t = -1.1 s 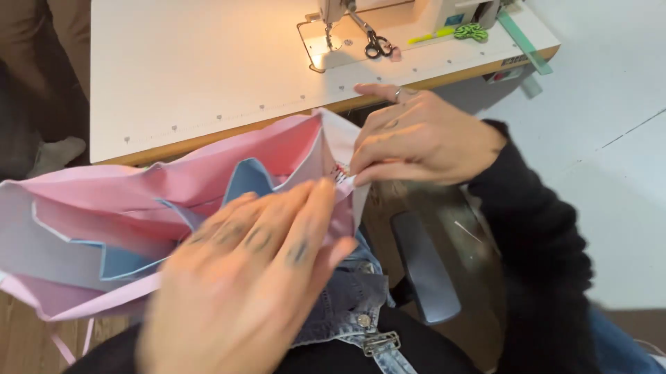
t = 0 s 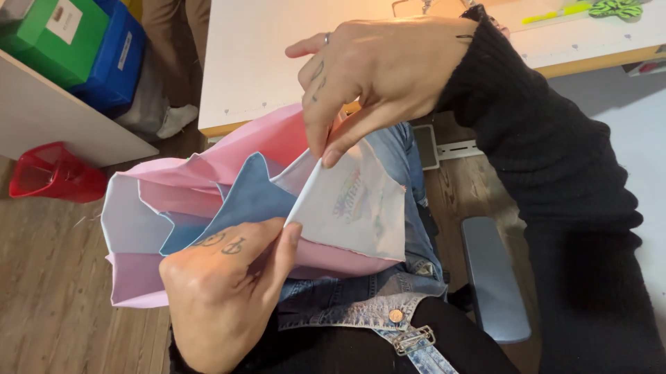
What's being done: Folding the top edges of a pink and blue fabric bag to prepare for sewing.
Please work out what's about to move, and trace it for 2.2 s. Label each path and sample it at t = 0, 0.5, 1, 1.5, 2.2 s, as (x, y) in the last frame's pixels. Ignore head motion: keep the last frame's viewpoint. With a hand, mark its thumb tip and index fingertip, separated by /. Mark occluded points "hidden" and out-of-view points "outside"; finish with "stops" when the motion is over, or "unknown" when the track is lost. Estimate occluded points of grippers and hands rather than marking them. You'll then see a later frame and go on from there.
pink and blue fabric bag: (253, 208) (226, 209) (205, 200) (214, 205) (266, 217)
left hand: (294, 227)/(283, 228) (306, 241)/(290, 225) (302, 234)/(291, 231) (310, 239)/(299, 225) (354, 248)/(343, 248)
right hand: (335, 165)/(327, 156) (340, 202)/(329, 194) (325, 235)/(313, 213) (323, 231)/(321, 213) (387, 159)/(376, 155)

